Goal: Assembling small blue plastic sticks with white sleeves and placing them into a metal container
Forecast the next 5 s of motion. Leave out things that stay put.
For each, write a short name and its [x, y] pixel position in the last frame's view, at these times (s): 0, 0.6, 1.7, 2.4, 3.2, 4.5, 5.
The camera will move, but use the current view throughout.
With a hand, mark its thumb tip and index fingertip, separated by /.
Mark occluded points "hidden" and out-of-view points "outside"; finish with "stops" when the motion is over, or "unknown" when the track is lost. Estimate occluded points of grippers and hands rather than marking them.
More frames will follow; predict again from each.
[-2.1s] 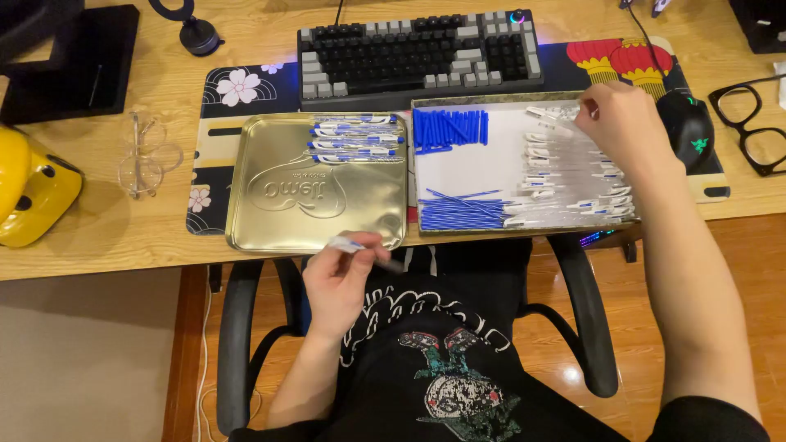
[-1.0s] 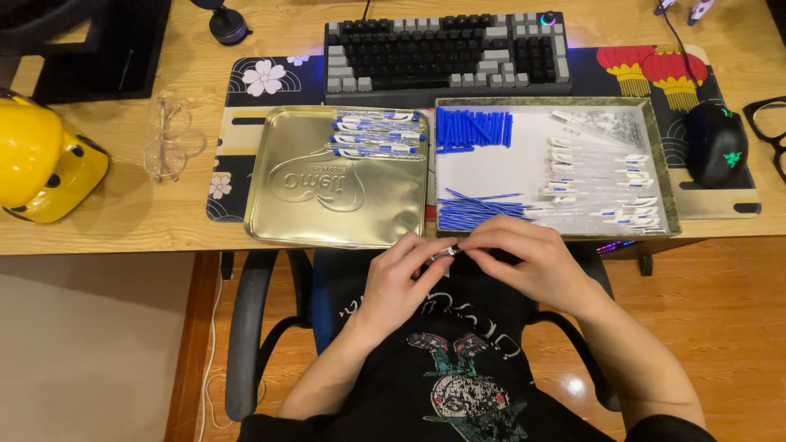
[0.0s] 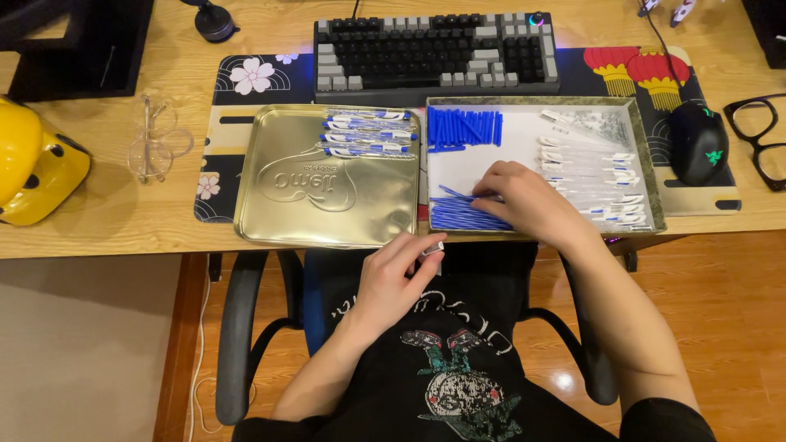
clear pen barrel with white clip: [431, 249] [429, 249] [414, 246] [402, 241] [396, 237] [413, 256] [409, 253]
thin blue ink refill: [462, 195] [472, 190] [464, 233] [460, 233] [449, 235] [472, 232] [465, 235]
left hand: [438, 254]/[445, 237] [436, 255]/[443, 237] [425, 246]/[428, 237] [413, 241]/[415, 235] [399, 240]/[409, 241] [429, 253]/[431, 244] [427, 250]/[426, 242]
right hand: [477, 206]/[477, 195] [482, 195]/[477, 190] [467, 237]/[459, 232] [501, 229]/[492, 225] [489, 228]/[484, 224] [443, 245]/[439, 243] [435, 249]/[434, 244]

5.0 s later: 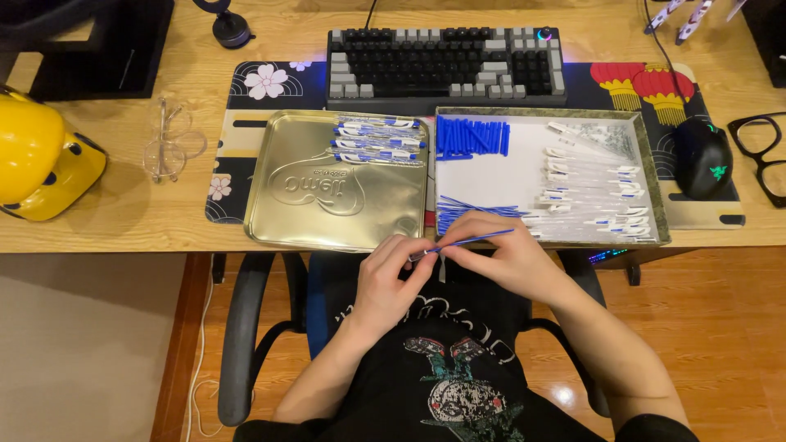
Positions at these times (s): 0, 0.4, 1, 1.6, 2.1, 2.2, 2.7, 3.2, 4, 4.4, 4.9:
clear pen barrel with white clip: [416, 257] [414, 252] [415, 253] [418, 254] [420, 255] [419, 254] [425, 259] [423, 261] [417, 262] [421, 263] [433, 256]
short blue plastic tube: hidden hidden hidden hidden hidden [493, 138] [475, 232] [452, 252] [446, 253] [450, 252] [461, 248]
left hand: [434, 254]/[434, 246] [429, 248]/[431, 240] [431, 251]/[433, 242] [434, 253]/[437, 245] [435, 255]/[437, 247] [434, 254]/[437, 245] [438, 257]/[444, 246] [440, 258]/[446, 245] [435, 260]/[437, 248] [441, 260]/[439, 253] [444, 266]/[434, 239]
right hand: [443, 252]/[441, 248] [477, 185]/[474, 166] [490, 153]/[493, 135] [476, 153]/[479, 140] [489, 148]/[488, 130] [496, 144]/[493, 123] [475, 235]/[473, 219] [454, 258]/[455, 241] [461, 253]/[458, 247] stops

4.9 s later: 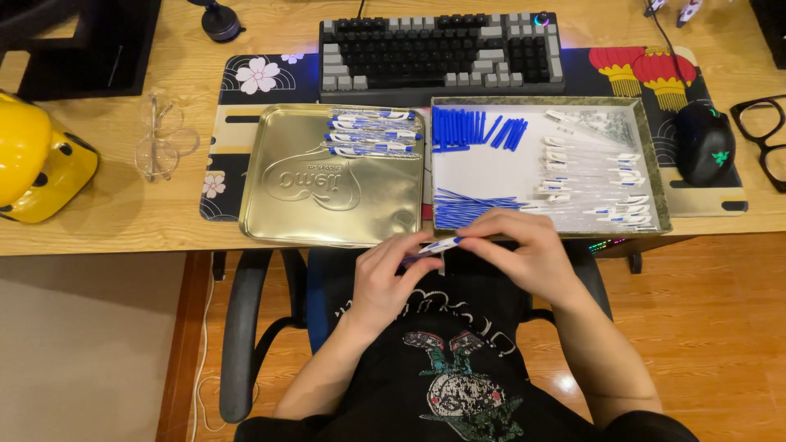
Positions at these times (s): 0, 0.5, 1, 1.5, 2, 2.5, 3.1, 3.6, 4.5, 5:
clear pen barrel with white clip: [430, 249] [426, 236] [455, 259] [462, 255] [384, 189] [392, 160] [402, 159] [383, 158] stops
short blue plastic tube: [458, 241] [442, 230] [464, 241] [487, 253] [406, 189] [412, 162] [421, 160] hidden hidden hidden
clear pen barrel with white clip: hidden hidden hidden hidden hidden hidden hidden [580, 197] [479, 236] [464, 250]
left hand: [442, 259]/[431, 232] [421, 243]/[422, 231] [450, 264]/[452, 254] [456, 260]/[463, 247] [380, 195]/[378, 187] [366, 169]/[377, 164] [377, 164]/[387, 160] [421, 177]/[410, 179] [504, 242]/[505, 203] [459, 245]/[465, 237]
right hand: [463, 243]/[460, 237] [460, 254]/[444, 221] [434, 300]/[434, 211] [471, 280]/[469, 213] [535, 210]/[539, 178] [582, 191]/[570, 184] [583, 191]/[583, 166] [580, 186]/[582, 180] [500, 240]/[499, 222] [483, 251]/[474, 242]

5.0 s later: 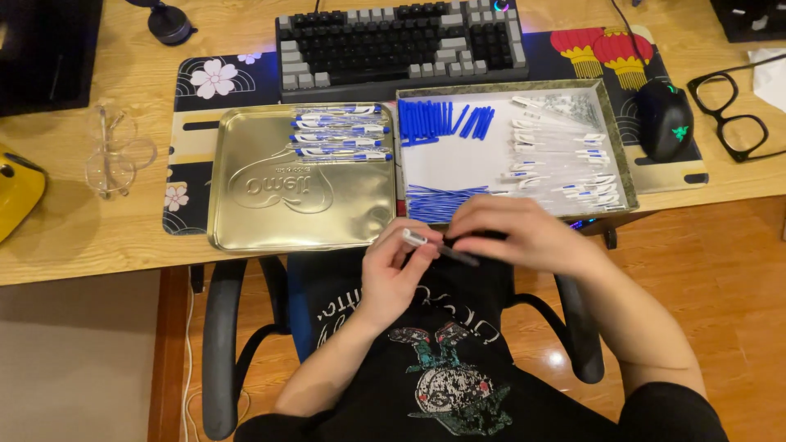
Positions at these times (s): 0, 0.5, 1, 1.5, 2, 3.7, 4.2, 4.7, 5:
clear pen barrel with white clip: [436, 247] [416, 264] [420, 248] [415, 260] [416, 260] [229, 322] [219, 345] [207, 373] [322, 248]
left hand: [430, 242]/[436, 233] [417, 254]/[423, 249] [425, 259]/[429, 235] [430, 261]/[435, 245] [428, 262]/[426, 245] unknown
right hand: [454, 246]/[444, 238] [542, 119]/[542, 124] [523, 123]/[521, 122] [433, 257]/[430, 251] [433, 255]/[430, 249] unknown

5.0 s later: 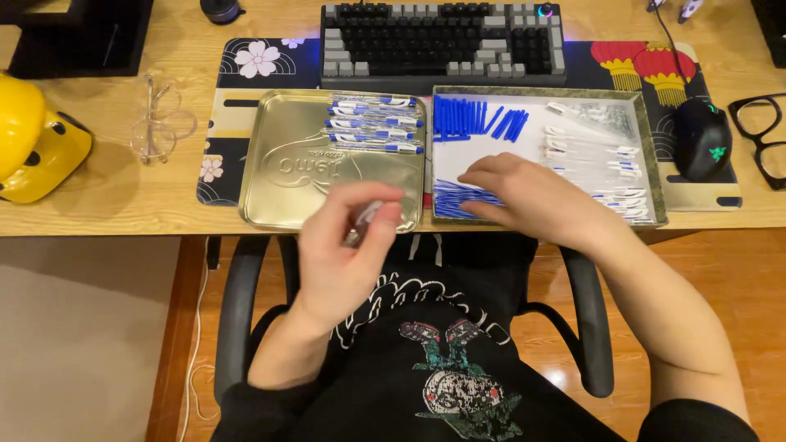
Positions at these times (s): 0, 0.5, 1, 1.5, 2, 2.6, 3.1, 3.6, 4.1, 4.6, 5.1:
clear pen barrel with white clip: [364, 221] [400, 237] [403, 230] [405, 231] [413, 233] [409, 229] [415, 230] [418, 230] [419, 233] stops
thin blue ink refill: hidden [472, 195] [461, 182] [454, 218] [475, 195] [480, 193] [455, 210] hidden hidden hidden hidden
left hand: [394, 214]/[394, 197] [419, 233]/[426, 225] [422, 228]/[429, 221] [423, 231]/[430, 223] [431, 231]/[438, 223] [428, 225]/[431, 218] [433, 228]/[430, 216] [437, 231]/[434, 221] [437, 234]/[437, 224] stops
right hand: [467, 205]/[461, 180] [476, 198]/[472, 194] [467, 191]/[462, 187] [463, 217]/[456, 216] [466, 210]/[469, 197] [490, 189]/[487, 181] [453, 216]/[442, 196] [515, 142]/[517, 134] [513, 135]/[509, 127] [532, 128]/[534, 122] [519, 129]/[519, 111]

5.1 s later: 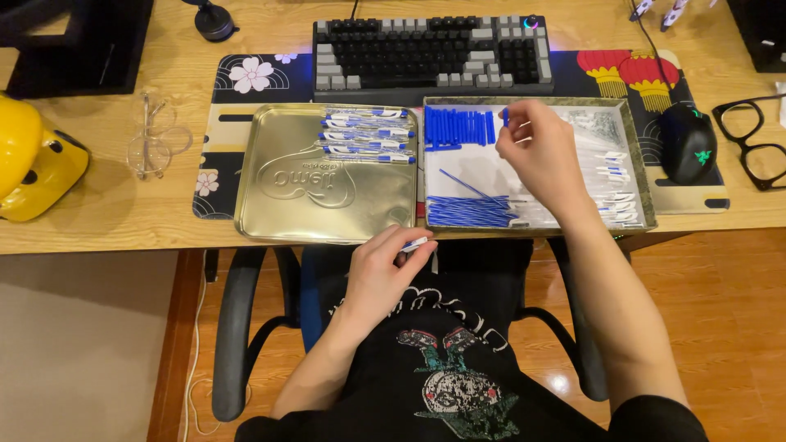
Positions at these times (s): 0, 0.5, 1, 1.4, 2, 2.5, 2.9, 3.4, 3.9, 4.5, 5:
clear pen barrel with white clip: [413, 246] [422, 247] [423, 249] [415, 248] [424, 251] [432, 256] [401, 249] [374, 236] [348, 223] [357, 180] [365, 161]
short blue plastic tube: [506, 117] [452, 242] [459, 242] [453, 235] [444, 248] [429, 247] [415, 245] [362, 220] [308, 195] [318, 192] hidden
left hand: [430, 245]/[430, 236] [437, 249]/[438, 237] [437, 249]/[442, 237] [431, 246]/[435, 235] [439, 254]/[441, 243] [450, 261]/[446, 250] [422, 253]/[415, 236] [342, 227]/[353, 268] [314, 203]/[338, 200] [340, 188]/[338, 184] [347, 161]/[344, 160]
right hand: [505, 136]/[505, 118] [455, 245]/[448, 239] [450, 251]/[448, 244] [462, 241]/[455, 232] [448, 251]/[437, 240] [446, 291]/[440, 233] [454, 288]/[444, 242] [447, 288]/[426, 268] [434, 298]/[414, 285] [429, 300]/[407, 290] [430, 299]/[412, 292]

